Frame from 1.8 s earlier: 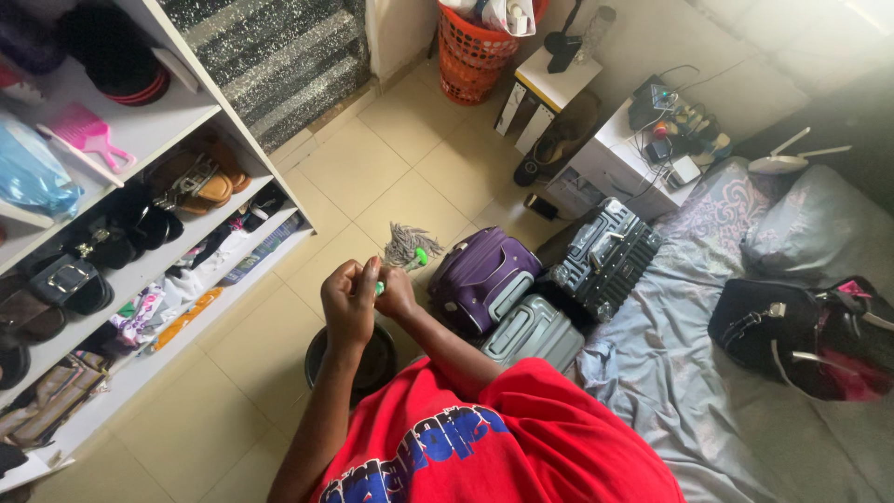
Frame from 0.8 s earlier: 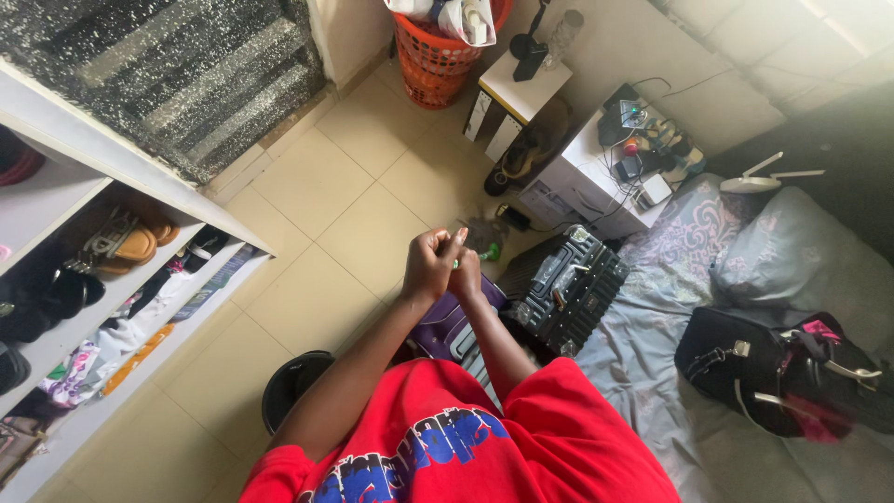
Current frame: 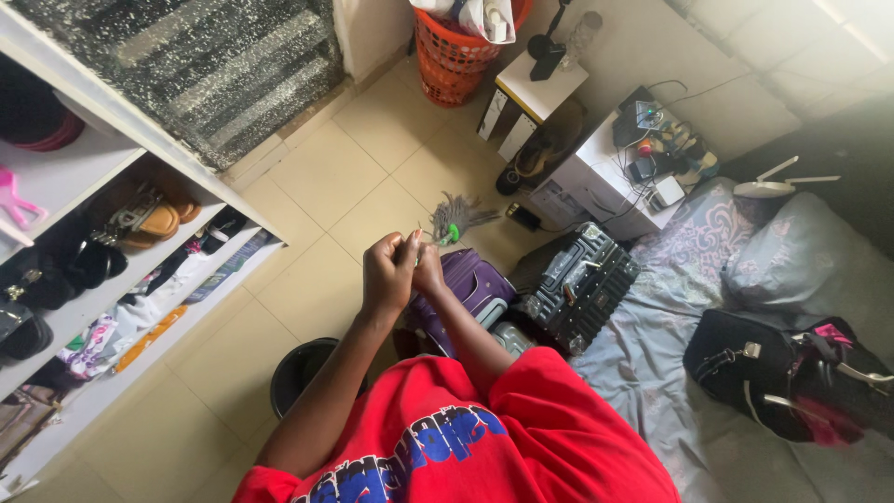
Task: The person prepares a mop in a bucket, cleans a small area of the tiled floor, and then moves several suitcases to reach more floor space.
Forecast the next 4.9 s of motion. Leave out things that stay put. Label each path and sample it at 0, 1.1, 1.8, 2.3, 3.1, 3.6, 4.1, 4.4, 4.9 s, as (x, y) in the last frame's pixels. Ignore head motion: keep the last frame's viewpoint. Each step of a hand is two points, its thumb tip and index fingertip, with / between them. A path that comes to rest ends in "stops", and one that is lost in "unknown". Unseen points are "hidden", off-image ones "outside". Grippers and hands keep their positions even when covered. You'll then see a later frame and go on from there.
mop with green floral handle: (430, 246) outside (176, 496) (66, 447) (104, 360) (184, 383) stops
purple fabric suitcase: (469, 295) (469, 295) (469, 295) (469, 295) (469, 295) (469, 295) (454, 308) (460, 315) (462, 322)
left hand: (415, 234)/(398, 264) outside outside outside (34, 302)/outside (276, 349)/(260, 324) (405, 350)/(394, 331) (422, 337)/(410, 325) (422, 353)/(409, 345)
right hand: (395, 253)/(399, 252) outside (206, 489)/(221, 465) (317, 378)/(323, 367) (338, 357)/(339, 351) (382, 326)/(385, 321) (453, 299)/(474, 295) (470, 302)/(481, 314) (464, 309)/(465, 318)

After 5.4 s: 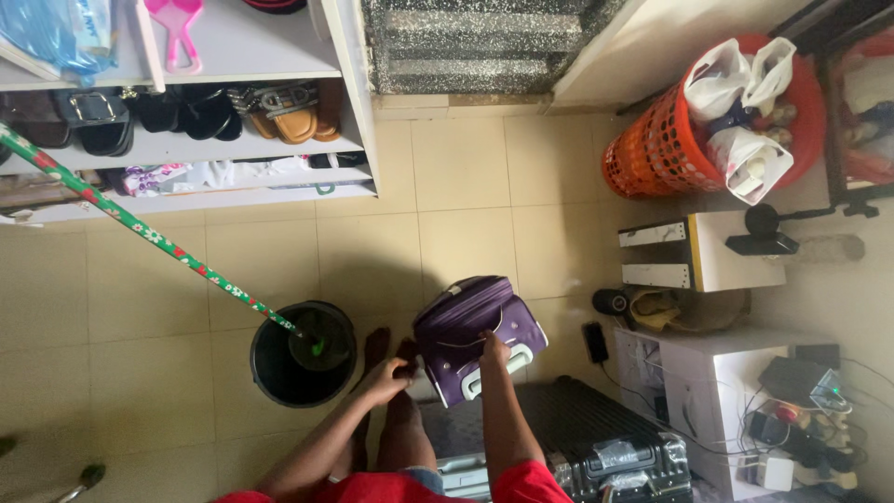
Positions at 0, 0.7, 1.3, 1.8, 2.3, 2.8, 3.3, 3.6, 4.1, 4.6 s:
purple fabric suitcase: (478, 335) (454, 160) (450, 150) (444, 156) (440, 142) stops
silver hard-shell suitcase: (464, 478) (464, 478) (464, 478) (464, 478) (464, 478) (464, 478) (479, 472) (475, 481) (458, 460) (481, 368)
left hand: (415, 379)/(407, 358) (397, 324)/(388, 306) (404, 324)/(395, 312) (420, 353)/(413, 335) (434, 374)/(432, 351) (431, 411)/(440, 385) (426, 438)/(435, 410) (416, 447)/(421, 416) (400, 467)/(397, 426) (431, 412)/(428, 389)
right hand: (485, 325)/(485, 329) (456, 152)/(466, 149) (453, 183)/(465, 177) (442, 209)/(462, 181) (466, 422)/(498, 410) (459, 460)/(490, 477) (500, 456)/(490, 462) (499, 469)/(481, 473) (487, 456)/(473, 463) (506, 363)/(497, 364)

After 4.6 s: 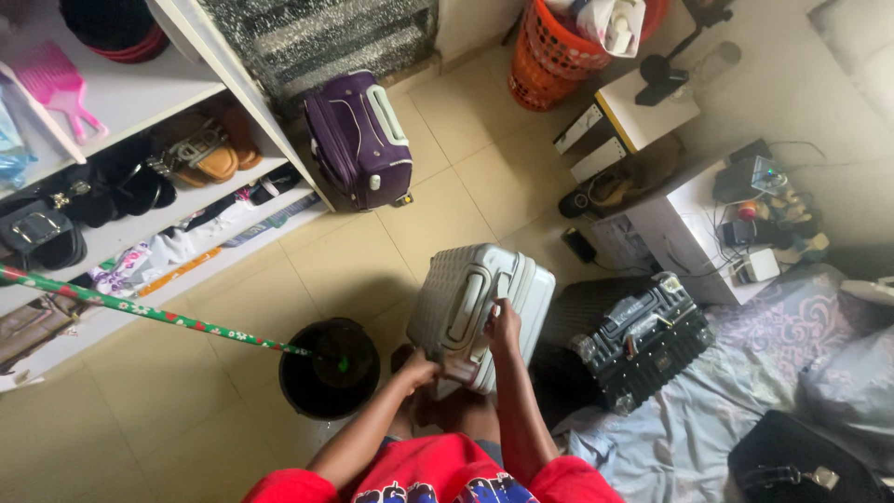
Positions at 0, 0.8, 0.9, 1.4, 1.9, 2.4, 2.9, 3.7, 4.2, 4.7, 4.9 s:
silver hard-shell suitcase: (479, 314) (477, 145) (471, 134) (448, 104) (432, 84) (436, 77) stops
black ribbed hard-shell suitcase: (636, 342) (636, 342) (636, 342) (636, 342) (636, 342) (636, 342) (666, 326) (668, 325) (629, 317) (535, 221) (520, 185)
left hand: (451, 370)/(441, 355) (475, 215)/(462, 201) (471, 203)/(452, 189) (458, 177)/(437, 163) (455, 212)/(435, 198) (476, 285)/(455, 274) (532, 322)/(510, 305) (588, 322)/(570, 311) (580, 357)/(557, 362) (507, 275)/(489, 262) (501, 242)/(483, 228)
right hand: (498, 299)/(491, 305) (475, 147)/(476, 152) (467, 135)/(467, 140) (464, 161)/(475, 120) (449, 144)/(455, 112) (500, 278)/(526, 255) (646, 307)/(688, 310) (690, 312)/(679, 324) (651, 296)/(648, 311) (560, 199)/(553, 209) (541, 164)/(532, 172)

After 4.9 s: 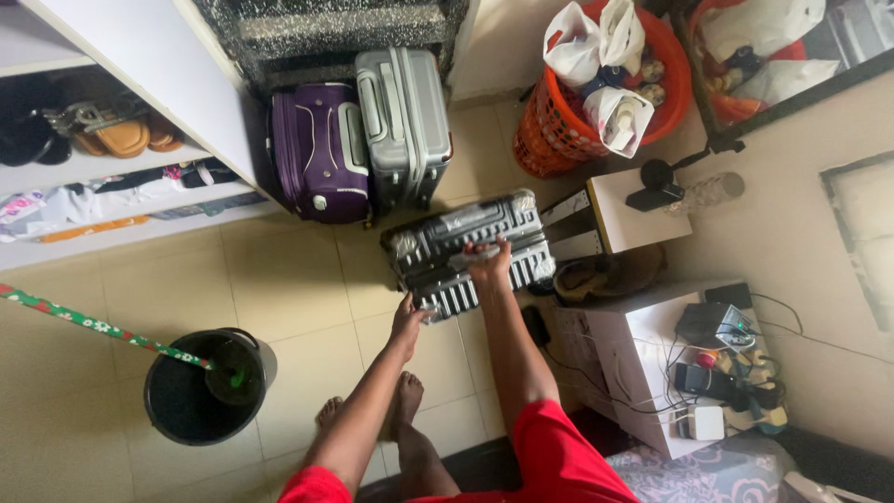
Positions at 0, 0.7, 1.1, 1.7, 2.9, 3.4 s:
mop with green floral handle: (105, 328) (105, 328) (105, 328) (105, 328) (50, 230) (120, 336)
black ribbed hard-shell suitcase: (468, 256) (476, 206) stops
left hand: (432, 310)/(422, 286) (445, 307)/(431, 283) (411, 360)/(393, 329) (157, 422)/(143, 386) outside outside
right hand: (502, 234)/(490, 240) (509, 185)/(490, 195) (420, 337)/(405, 336) (165, 391)/(173, 387) outside (31, 347)/(53, 343)

